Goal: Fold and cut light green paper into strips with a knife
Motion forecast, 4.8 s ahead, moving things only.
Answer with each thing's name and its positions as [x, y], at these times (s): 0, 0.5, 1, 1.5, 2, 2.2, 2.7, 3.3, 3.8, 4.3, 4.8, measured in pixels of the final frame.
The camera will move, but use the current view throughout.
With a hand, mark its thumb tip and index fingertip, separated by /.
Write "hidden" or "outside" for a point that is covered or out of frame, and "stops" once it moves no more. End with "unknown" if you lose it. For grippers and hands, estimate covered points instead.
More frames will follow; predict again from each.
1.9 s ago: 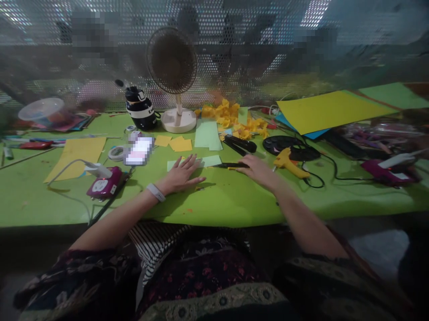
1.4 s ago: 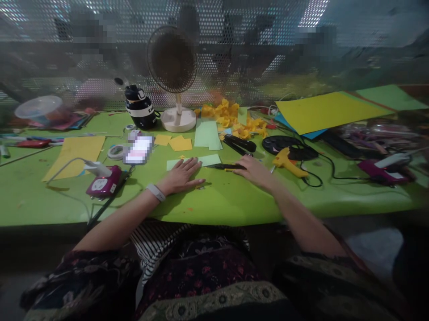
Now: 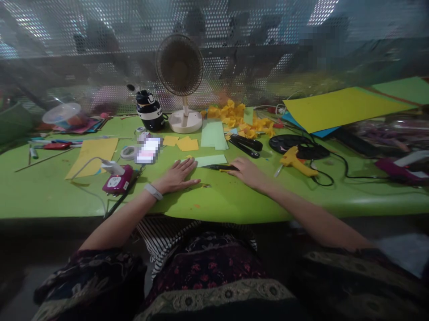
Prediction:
black and yellow utility knife: [225, 167] [219, 167] [225, 166] [219, 167] [215, 168] [215, 169] [211, 169] [207, 170] [210, 177] stops
long light green paper strip: [203, 161] [203, 161] [207, 161] [207, 161] [206, 161] [205, 162] [205, 162] [206, 161] [201, 164] [199, 160] [218, 127]
left hand: [198, 182]/[199, 161] [199, 181]/[198, 161] [192, 175]/[195, 161] [192, 177]/[194, 161] [191, 175]/[195, 162] [185, 162]/[182, 161] [185, 163]/[180, 164] [186, 164]/[180, 164] [188, 169]/[180, 161] [188, 161]/[184, 154] [182, 151]/[176, 144]
right hand: [227, 170]/[224, 168] [223, 170]/[221, 169] [228, 169]/[225, 168] [222, 170]/[220, 169] [219, 171]/[217, 170] [219, 171]/[217, 170] [214, 171]/[213, 171] [210, 172]/[209, 172] [211, 167]/[212, 166] [212, 162]/[215, 161] [221, 129]/[222, 126]

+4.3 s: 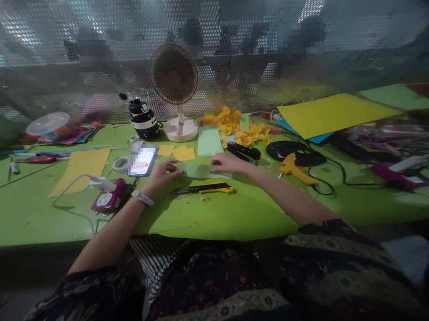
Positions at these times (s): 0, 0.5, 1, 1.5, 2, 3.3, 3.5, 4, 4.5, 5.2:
black and yellow utility knife: [208, 188] [208, 188] [208, 187] [202, 182] [186, 170] [177, 171] stops
long light green paper strip: [196, 170] [214, 135] [209, 141] hidden hidden hidden hidden hidden hidden hidden
light green folded paper: hidden hidden hidden hidden hidden [192, 173] [197, 168] [199, 175] [200, 170] [198, 169]
left hand: [185, 172]/[180, 165] [179, 163]/[172, 155] [196, 202]/[202, 179] [187, 182]/[192, 180] [176, 173]/[176, 169] [190, 159]/[203, 172] [202, 179]/[205, 181] [207, 185]/[210, 183] [204, 170]/[206, 176] [203, 167]/[206, 172]
right hand: [210, 172]/[213, 170] [217, 137]/[219, 134] [214, 148]/[213, 143] [222, 156]/[220, 161] [216, 155]/[219, 157] [195, 169]/[195, 171] [199, 162]/[200, 165] [194, 166]/[200, 166] [197, 163]/[195, 160] [199, 161]/[197, 162]

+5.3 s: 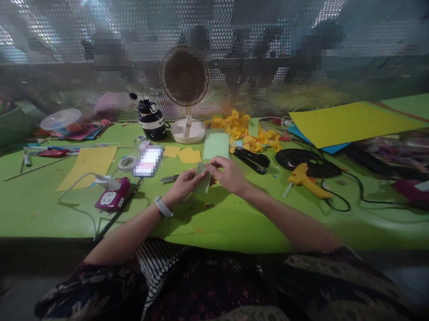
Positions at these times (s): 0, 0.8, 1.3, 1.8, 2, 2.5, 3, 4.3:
light green folded paper: [203, 174] [211, 167] [207, 162] [209, 163] [203, 156] [201, 156] [198, 162] [199, 164]
left hand: [209, 173]/[212, 177] [215, 183]/[212, 184] [211, 179]/[210, 179] [211, 179]/[206, 184] [208, 174]/[202, 179] [207, 172]/[201, 177] [209, 180]/[207, 180] [202, 167]/[193, 172]
right hand: [205, 164]/[206, 169] [211, 151]/[218, 157] [203, 162]/[217, 169] [204, 164]/[218, 169] [202, 177]/[211, 175] [213, 176]/[213, 175] [207, 178]/[212, 179] [206, 181]/[211, 182]

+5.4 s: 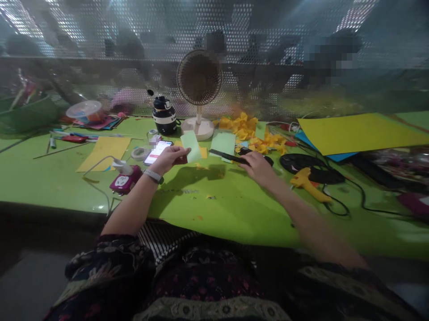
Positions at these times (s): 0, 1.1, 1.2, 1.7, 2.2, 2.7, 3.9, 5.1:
black and yellow utility knife: [234, 159] [225, 173] [225, 174] [225, 175] [224, 176] [222, 177] [232, 169] [247, 174]
light green folded paper: [191, 147] [197, 168] [196, 169] [198, 169] [198, 170] [197, 171] [199, 171] [206, 167]
left hand: [192, 150]/[182, 156] [194, 166]/[187, 171] [191, 166]/[185, 170] [198, 179]/[204, 169] [197, 176]/[203, 169] [195, 174]/[203, 167] [200, 181]/[204, 168] [208, 160]/[206, 167]
right hand: [238, 164]/[234, 159] [230, 176]/[226, 174] [230, 177]/[226, 175] [230, 178]/[227, 177] [228, 179]/[223, 177] [227, 179]/[223, 179] [236, 172]/[232, 172] [211, 178]/[206, 179]

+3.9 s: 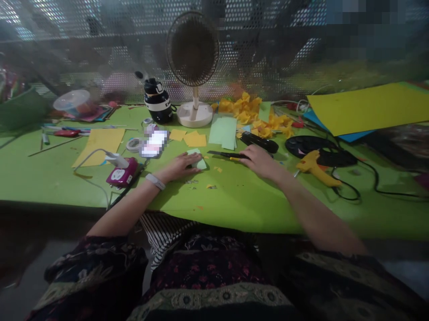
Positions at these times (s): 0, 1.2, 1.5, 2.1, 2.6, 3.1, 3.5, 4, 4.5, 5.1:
black and yellow utility knife: [233, 156] [249, 162] stops
light green folded paper: [198, 160] [205, 155] [208, 158] [208, 160] [210, 160] [210, 161] [210, 160] [207, 157] [204, 159] [209, 154]
left hand: [199, 170]/[204, 157] [206, 148]/[205, 155] [206, 151]/[210, 156] [212, 162]/[213, 161] [211, 161]/[213, 162] [214, 162]/[214, 162] [215, 168]/[211, 171] [211, 161]/[210, 163] [211, 169]/[209, 168] [205, 160]/[202, 162]
right hand: [237, 160]/[234, 159] [210, 167]/[205, 168] [211, 155]/[213, 159] [209, 156]/[214, 154] [210, 155]/[214, 149] [210, 155]/[214, 149] [211, 155]/[215, 149] [210, 160]/[209, 153] [210, 163]/[208, 158] [214, 159]/[213, 150]

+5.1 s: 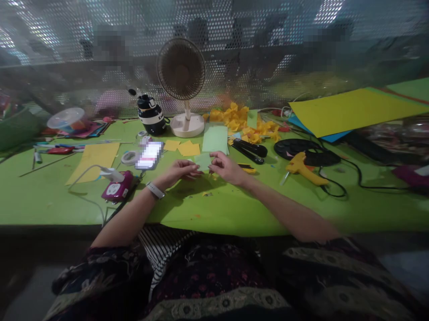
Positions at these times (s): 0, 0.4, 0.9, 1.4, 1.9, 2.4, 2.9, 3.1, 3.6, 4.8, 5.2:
black and yellow utility knife: [239, 168] [239, 168] [239, 168] [239, 168] [224, 164] [225, 154] [219, 154] [219, 155] [218, 155] [217, 163] [216, 163]
light green folded paper: [203, 162] [204, 163] [201, 161] [201, 166] [194, 158] [192, 156] [189, 156] [189, 156] [189, 156] [190, 163] [190, 163]
left hand: [199, 168]/[196, 170] [202, 173]/[197, 170] [200, 170]/[195, 168] [200, 169]/[194, 171] [193, 159]/[186, 163] [191, 157]/[185, 159] [188, 153]/[182, 160] [188, 154]/[182, 160] [188, 153]/[181, 161] [194, 159]/[189, 162] [194, 159]/[191, 162]
right hand: [208, 167]/[206, 159] [205, 173]/[203, 159] [208, 168]/[206, 156] [207, 173]/[201, 160] [228, 169]/[229, 166] [228, 161]/[227, 157] [226, 158]/[219, 152] [225, 159]/[218, 153] [226, 160]/[219, 153] [224, 163]/[211, 159] [222, 164]/[213, 160]

